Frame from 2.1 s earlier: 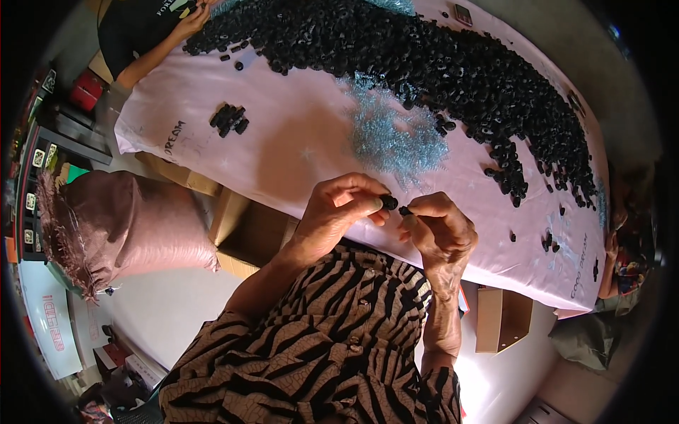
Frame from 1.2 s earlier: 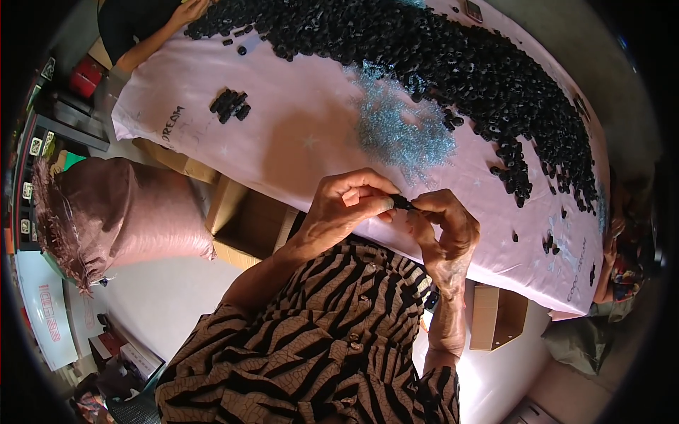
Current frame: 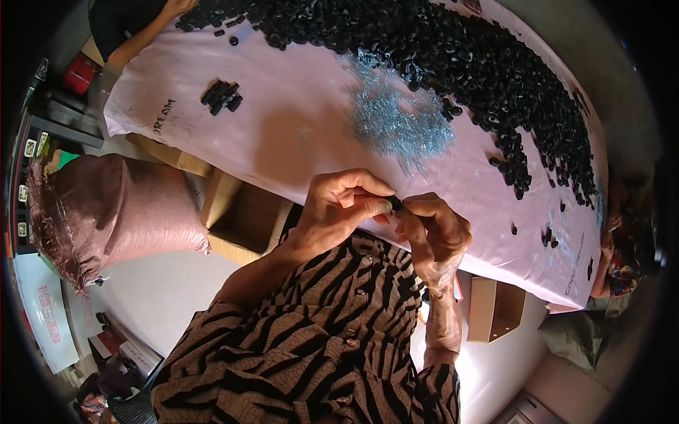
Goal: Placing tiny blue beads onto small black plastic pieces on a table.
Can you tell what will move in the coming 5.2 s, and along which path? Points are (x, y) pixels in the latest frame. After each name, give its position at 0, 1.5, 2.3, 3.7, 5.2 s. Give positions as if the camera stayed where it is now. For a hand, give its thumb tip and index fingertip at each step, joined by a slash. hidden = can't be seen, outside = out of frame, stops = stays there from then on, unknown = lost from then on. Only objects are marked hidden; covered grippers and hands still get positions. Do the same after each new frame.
black plastic cord-lock housing: (394, 202) (393, 211) (395, 210) (384, 216) (224, 82)
left hand: (385, 205)/(391, 193) (391, 213)/(399, 184) (389, 201)/(400, 181) (377, 206)/(398, 181) (227, 84)/(223, 78)
right hand: (411, 212)/(407, 208) (383, 227)/(402, 195) (375, 221)/(398, 193) (367, 222)/(386, 200) (470, 199)/(466, 195)

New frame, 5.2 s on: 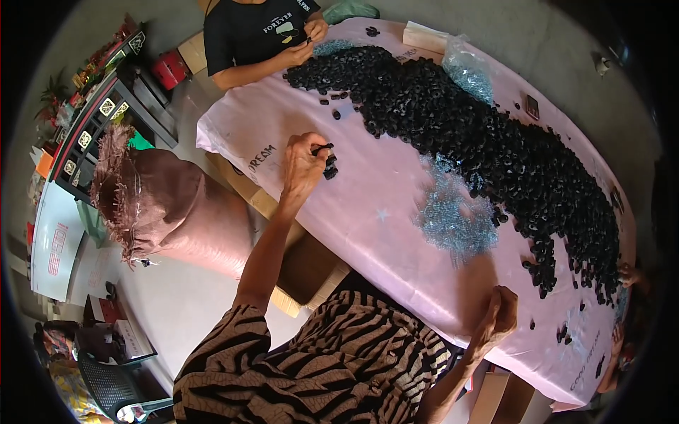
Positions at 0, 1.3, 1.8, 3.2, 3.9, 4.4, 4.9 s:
black plastic cord-lock housing: hidden (377, 132) (364, 150) (455, 270) (430, 249) stops
left hand: (324, 151)/(323, 145) (378, 138)/(375, 132) (370, 159)/(371, 154) (452, 272)/(466, 266) (426, 254)/(433, 243) stops
right hand: (500, 294)/(498, 290) (493, 295)/(493, 292) (489, 296)/(492, 289) (494, 296)/(494, 293) (476, 277)/(476, 266) (478, 271)/(478, 262) (488, 280)/(491, 270)

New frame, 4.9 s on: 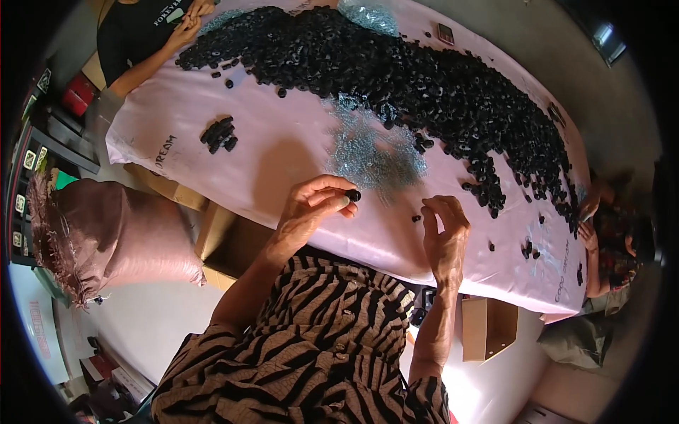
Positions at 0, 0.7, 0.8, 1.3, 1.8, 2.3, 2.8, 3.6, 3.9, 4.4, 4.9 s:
black plastic cord-lock housing: (353, 195) (356, 202) (358, 204) (367, 223) (370, 226) (370, 232) (378, 251) (359, 218) stops
small black plastic plunger: (416, 218) (416, 218) (416, 218) (416, 218) (416, 218) (416, 218) (416, 218) hidden hidden hidden (400, 217)
left hand: (346, 200)/(351, 188) (347, 209)/(355, 195) (349, 212)/(358, 198) (356, 231)/(366, 216) (361, 233)/(370, 217) (360, 236)/(370, 222) (369, 255)/(381, 247) (348, 222)/(358, 210) stops
right hand: (428, 211)/(428, 201) (418, 207)/(420, 203) (407, 214)/(411, 211) (384, 237)/(385, 229) (385, 237)/(387, 228) (378, 243)/(383, 233) (381, 262)/(388, 249) (421, 237)/(418, 216) (419, 236)/(414, 214) (424, 220)/(422, 211) (404, 220)/(401, 211)

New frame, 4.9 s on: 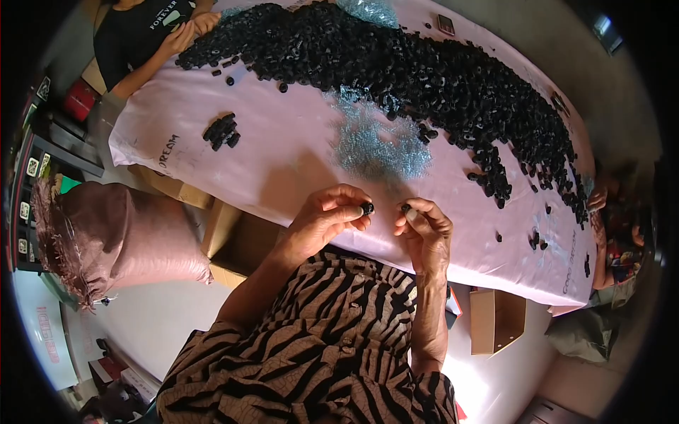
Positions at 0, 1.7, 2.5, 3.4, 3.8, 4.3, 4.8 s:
black plastic cord-lock housing: (367, 208) (370, 221) (372, 224) (375, 225) (372, 224) stops
small black plastic plunger: (405, 209) (382, 227) (382, 231) (384, 228) (381, 225) (380, 228) (378, 231)
left hand: (355, 212)/(365, 200) (362, 228)/(371, 212) (367, 229)/(374, 218) (369, 229)/(375, 220) (365, 229)/(372, 216) stops
right hand: (409, 212)/(406, 202) (383, 232)/(389, 222) (381, 234)/(387, 226) (391, 232)/(389, 223) (385, 234)/(386, 221) (377, 233)/(376, 221) (378, 238)/(383, 226)

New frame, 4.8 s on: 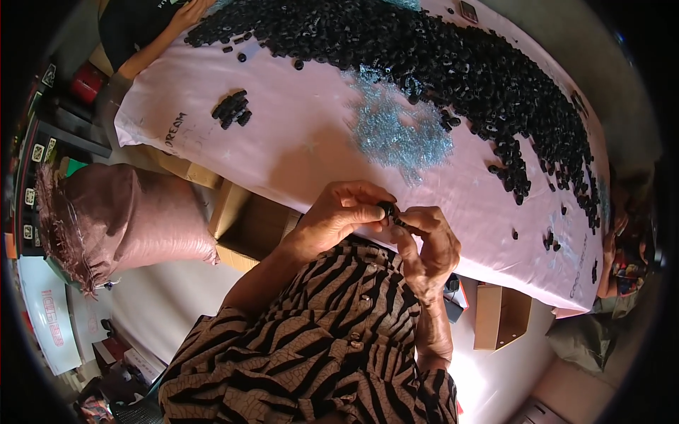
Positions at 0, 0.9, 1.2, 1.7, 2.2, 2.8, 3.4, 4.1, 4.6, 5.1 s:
black plastic cord-lock housing: (387, 209) (389, 213) (393, 216) (389, 220) (386, 215) (387, 219) (391, 226) (394, 229) (392, 219) (390, 222)
left hand: (381, 214)/(388, 200) (382, 216)/(389, 205) (386, 217)/(392, 206) (381, 228)/(390, 211) (377, 224)/(385, 207) (381, 228)/(388, 211) (386, 234)/(395, 220) (389, 235)/(397, 223) (387, 230)/(395, 212) (384, 232)/(393, 211)
right hand: (397, 228)/(403, 216) (404, 228)/(406, 214) (405, 228)/(407, 216) (405, 229)/(406, 216) (402, 230)/(403, 218) (402, 230)/(406, 218) (408, 238)/(407, 227) (405, 240)/(404, 229) (413, 226)/(409, 216) (402, 232)/(409, 224)

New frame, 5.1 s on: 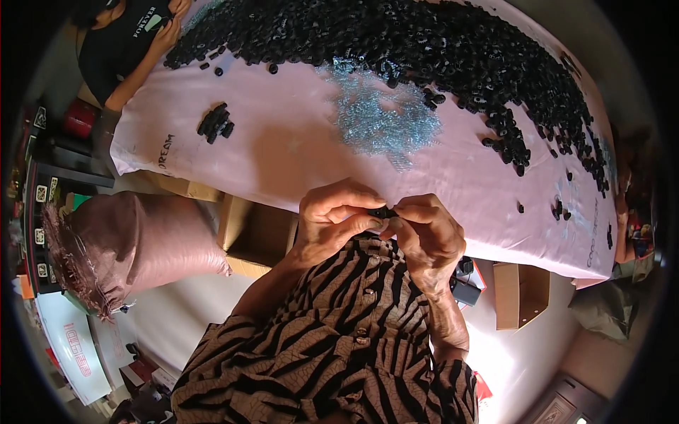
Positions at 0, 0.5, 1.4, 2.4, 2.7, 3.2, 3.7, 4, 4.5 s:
black plastic cord-lock housing: (380, 213) (380, 218) (381, 214) (382, 223) (384, 227) (386, 221) (381, 220) (379, 217) (377, 217)
left hand: (376, 224)/(380, 201) (377, 226)/(381, 208) (379, 217)/(387, 203) (377, 230)/(383, 215) (380, 230)/(387, 217) (380, 231)/(389, 208) (377, 230)/(385, 210) (374, 221)/(384, 206) (369, 224)/(382, 204)
right hand: (394, 222)/(399, 212) (395, 226)/(396, 221) (398, 221)/(395, 218) (394, 237)/(392, 226) (395, 234)/(395, 228) (399, 229)/(401, 220) (396, 225)/(395, 223) (392, 221)/(390, 219) (376, 239)/(388, 219)

